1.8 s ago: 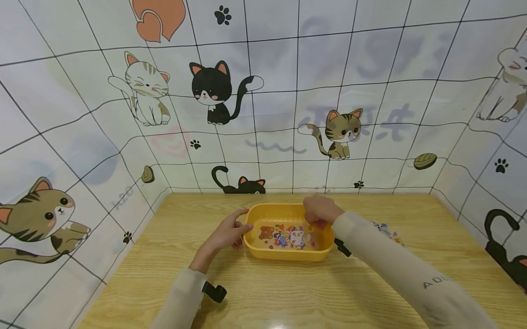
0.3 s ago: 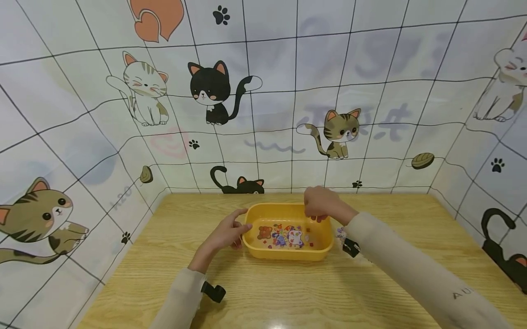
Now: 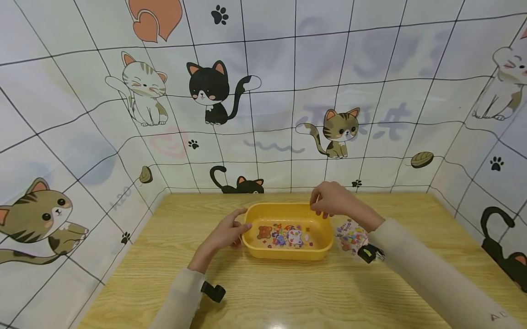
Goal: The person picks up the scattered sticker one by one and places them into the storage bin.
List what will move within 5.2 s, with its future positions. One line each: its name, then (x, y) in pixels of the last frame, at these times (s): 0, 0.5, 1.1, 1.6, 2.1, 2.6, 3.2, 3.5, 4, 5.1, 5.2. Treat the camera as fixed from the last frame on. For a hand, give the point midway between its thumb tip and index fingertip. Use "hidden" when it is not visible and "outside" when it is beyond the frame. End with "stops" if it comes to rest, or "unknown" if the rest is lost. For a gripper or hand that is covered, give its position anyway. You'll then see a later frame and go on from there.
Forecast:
clear sticker sheet with white red-bowed character: (362, 240) (362, 240) (362, 240) (362, 240) (371, 243) (371, 242) (371, 242) (374, 241) (376, 240) (383, 224) (383, 223)
right hand: (314, 209) (357, 218) (394, 232) (402, 247) (405, 252) (405, 252) (406, 248) (407, 238) (408, 232) (419, 217) (418, 216)

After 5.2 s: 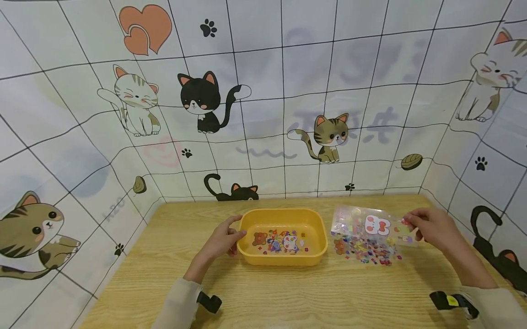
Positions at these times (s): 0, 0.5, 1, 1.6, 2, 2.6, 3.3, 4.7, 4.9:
clear sticker sheet with white red-bowed character: (372, 225) (368, 224) (365, 223) (358, 222) (351, 219) (346, 220) (341, 217) (317, 215) (314, 216)
right hand: (409, 217) (404, 215) (399, 214) (392, 212) (384, 209) (378, 208) (372, 204) (346, 199) (343, 199)

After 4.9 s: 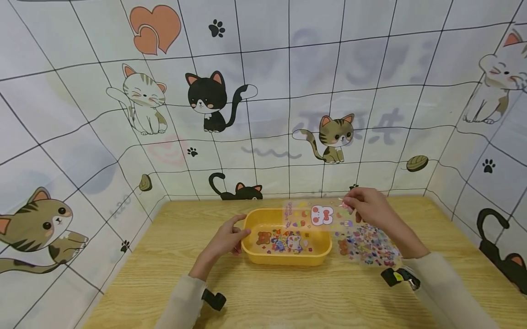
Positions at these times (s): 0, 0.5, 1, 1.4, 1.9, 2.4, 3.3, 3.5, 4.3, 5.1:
clear sticker sheet with white red-bowed character: (319, 216) (310, 219) (300, 223) (293, 227) (287, 229) (283, 233) (283, 238) stops
right hand: (348, 200) (338, 203) (325, 208) (317, 211) (307, 211) (301, 217) (303, 221) (302, 220) (304, 224) (298, 219)

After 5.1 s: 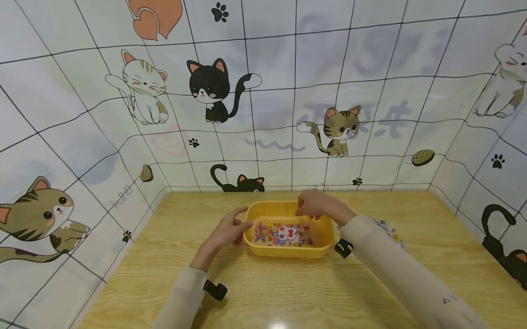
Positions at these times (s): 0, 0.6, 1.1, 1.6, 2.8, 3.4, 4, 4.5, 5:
right hand: (300, 213) (335, 196) (375, 219) (385, 224) (397, 238) stops

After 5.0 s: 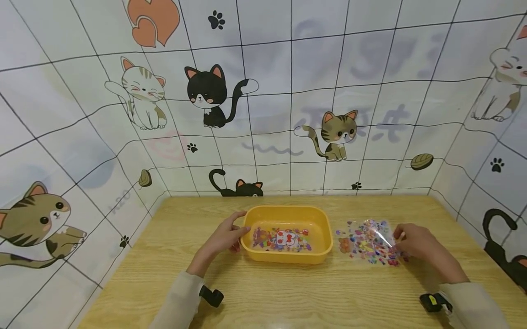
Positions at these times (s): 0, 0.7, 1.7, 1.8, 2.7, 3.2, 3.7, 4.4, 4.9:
clear sticker sheet with small colorful shapes: (373, 240) (374, 240) (381, 238) (380, 236) (382, 225) (380, 220) (377, 216) (371, 217) (359, 216)
right hand: (399, 243) (404, 242) (406, 235) (405, 234) (410, 219) (407, 214) (403, 211) (396, 209) (382, 205)

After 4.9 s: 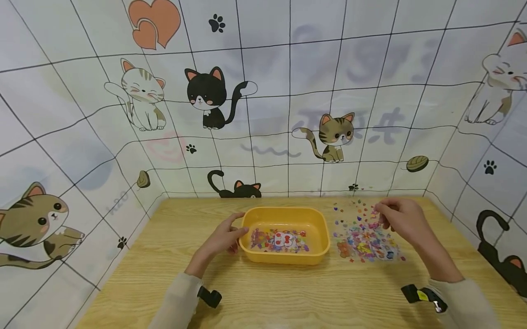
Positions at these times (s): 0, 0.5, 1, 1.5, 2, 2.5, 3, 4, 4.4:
clear sticker sheet with small colorful shapes: (357, 217) (347, 213) (336, 213) (324, 215) (308, 220) (294, 224) (285, 227) (279, 230) (280, 231)
right hand: (378, 206) (367, 202) (354, 203) (341, 207) (326, 214) (312, 223) (301, 224) (293, 227) (296, 225)

